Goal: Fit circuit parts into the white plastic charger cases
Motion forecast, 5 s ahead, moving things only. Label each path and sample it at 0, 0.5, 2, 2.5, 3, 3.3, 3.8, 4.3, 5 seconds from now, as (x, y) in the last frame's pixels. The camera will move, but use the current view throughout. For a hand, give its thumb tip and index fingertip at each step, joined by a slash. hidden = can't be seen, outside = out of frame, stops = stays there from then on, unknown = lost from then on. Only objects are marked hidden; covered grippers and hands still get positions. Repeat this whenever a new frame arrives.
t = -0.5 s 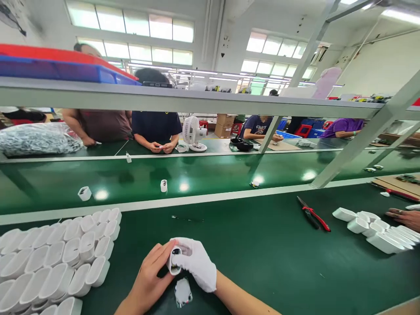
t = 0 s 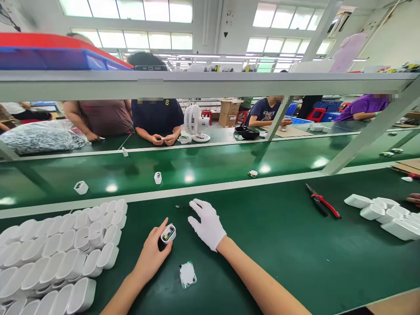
black tweezers: (184, 207) (177, 224) (174, 226) (172, 229) (178, 232) (174, 232) (177, 230) (174, 230) (172, 230)
left hand: (169, 238)/(168, 217) (173, 240)/(171, 220) (177, 242)/(175, 223) (171, 239)/(174, 222) (171, 240)/(175, 223) (171, 241)/(176, 223) (173, 240)/(174, 221) stops
right hand: (190, 216)/(188, 204) (184, 223)/(180, 224) (187, 225)/(179, 222) (182, 229)/(178, 231) (185, 230)/(182, 234) (181, 233)/(180, 235) (182, 228)/(182, 232) (181, 230)/(180, 233) (180, 232)/(179, 234)

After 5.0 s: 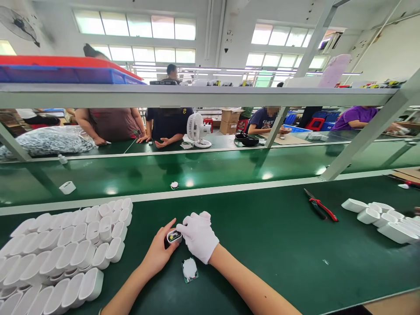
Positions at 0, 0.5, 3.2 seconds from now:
white plastic charger case: (174, 236) (175, 236) (215, 186)
black tweezers: (176, 228) (177, 228) (226, 219)
right hand: (183, 230)/(182, 232) (187, 228)/(183, 230) (215, 190)/(212, 183)

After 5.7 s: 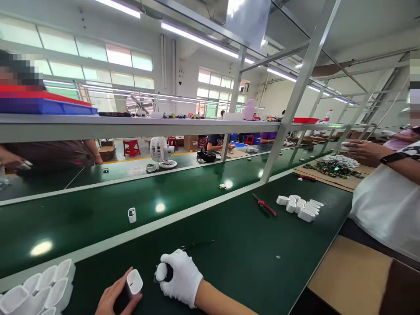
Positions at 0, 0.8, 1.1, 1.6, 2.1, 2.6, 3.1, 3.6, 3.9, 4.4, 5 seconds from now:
white plastic charger case: (134, 284) (134, 289) (135, 287) (145, 287) (140, 288) (143, 283) (146, 283) (145, 284) (145, 285) (146, 287) (149, 287)
circuit board with white pad: (161, 272) (141, 282) (142, 279) (143, 278) (135, 282) (139, 275) (143, 275) (142, 277) (142, 278) (143, 279) (147, 281)
black tweezers: (198, 244) (198, 244) (198, 244) (198, 244) (198, 244) (173, 259) (163, 268) (158, 273) stops
left hand: (135, 285)/(133, 268) (146, 298)/(147, 271) (143, 300)/(147, 268) (149, 306)/(153, 275) (148, 306)/(155, 278) (146, 302)/(152, 277) (147, 302)/(153, 283) (147, 303)/(153, 283) (148, 304)/(153, 284) (148, 305)/(154, 285) (149, 307)/(154, 287)
right hand: (163, 275)/(163, 273) (157, 287)/(150, 283) (158, 282)/(153, 291) (151, 294)/(147, 280) (175, 249)/(170, 252) (177, 255)/(173, 261) (178, 262)/(167, 269) (171, 266)/(162, 274) (176, 264)/(165, 271) (171, 267)/(160, 274) (174, 266)/(165, 274)

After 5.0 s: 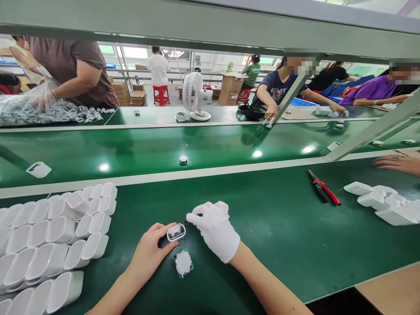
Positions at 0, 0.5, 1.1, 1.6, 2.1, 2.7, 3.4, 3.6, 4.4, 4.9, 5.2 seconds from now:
white plastic charger case: (176, 232) (166, 237) (176, 162) (33, 161) stops
white plastic charger case: hidden hidden hidden (146, 209) (152, 208) (155, 213) (158, 216) (160, 217) (166, 223) (166, 217) (166, 215)
circuit board with white pad: (176, 232) (159, 239) (171, 186) (178, 157) stops
circuit board with white pad: (183, 159) (183, 159) (183, 159) (139, 167) (174, 195) (143, 247) (151, 229) (152, 224) (162, 226) (163, 221) (162, 218)
black tweezers: (187, 220) (213, 209) stops
left hand: (174, 237)/(178, 224) (124, 210)/(123, 197) (93, 207)/(99, 203) (147, 212)/(150, 214) (156, 211)/(147, 197) (159, 217)/(158, 199) (156, 224)/(164, 205) (159, 222)/(163, 205) (166, 225)/(166, 209) (166, 225)/(165, 207) (166, 221)/(162, 206)
right hand: (199, 217)/(190, 220) (185, 229)/(176, 230) (197, 155)/(195, 154) (147, 163)/(151, 161) (184, 190)/(179, 182) (167, 216)/(161, 210) (164, 221)/(157, 217) (168, 217)/(167, 191) (162, 221)/(160, 218) (166, 223)/(163, 201) (165, 224)/(165, 210)

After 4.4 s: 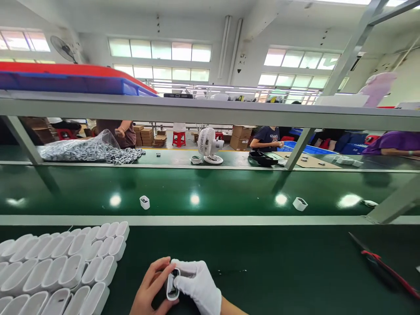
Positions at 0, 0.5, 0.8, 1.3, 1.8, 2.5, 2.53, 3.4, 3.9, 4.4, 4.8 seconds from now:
white plastic charger case: (173, 284) (173, 276) (173, 272) (175, 276) (168, 273) (167, 270) (167, 270) (171, 273) stops
circuit board with white pad: (174, 283) (174, 278) (175, 275) (175, 280) (168, 273) (166, 269) (166, 268) (171, 272) stops
black tweezers: (232, 272) (232, 272) (232, 272) (232, 272) (232, 272) (248, 255) (248, 255) (183, 257) (190, 246) (190, 260) (188, 258)
left hand: (172, 287)/(174, 264) (172, 288)/(173, 260) (173, 281)/(170, 258) (174, 287)/(174, 263) (168, 274)/(169, 264) (166, 272)/(167, 259) (166, 273)/(168, 259) (171, 278)/(174, 263) (172, 280)/(175, 265) stops
right hand: (170, 279)/(167, 275) (173, 284)/(172, 251) (171, 286)/(173, 264) (173, 289)/(173, 273) (180, 267)/(182, 267) (238, 253)/(240, 251) (233, 251)/(234, 250) (185, 260)/(179, 259) (182, 251)/(182, 248) (197, 252)/(202, 261) (194, 252)/(200, 261)

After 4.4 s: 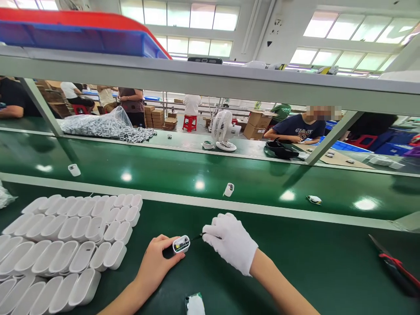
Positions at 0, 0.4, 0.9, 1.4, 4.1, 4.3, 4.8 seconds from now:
white plastic charger case: (181, 244) (181, 244) (180, 244) (181, 247) (187, 240) (203, 224) (223, 212)
black tweezers: (200, 235) (198, 233) (197, 233) (196, 234) (208, 225) stops
right hand: (206, 230)/(211, 238) (203, 229)/(208, 238) (202, 230)/(205, 237) (197, 231)/(201, 236) (178, 247)/(178, 242) (205, 219)/(202, 218) (226, 202)/(221, 204)

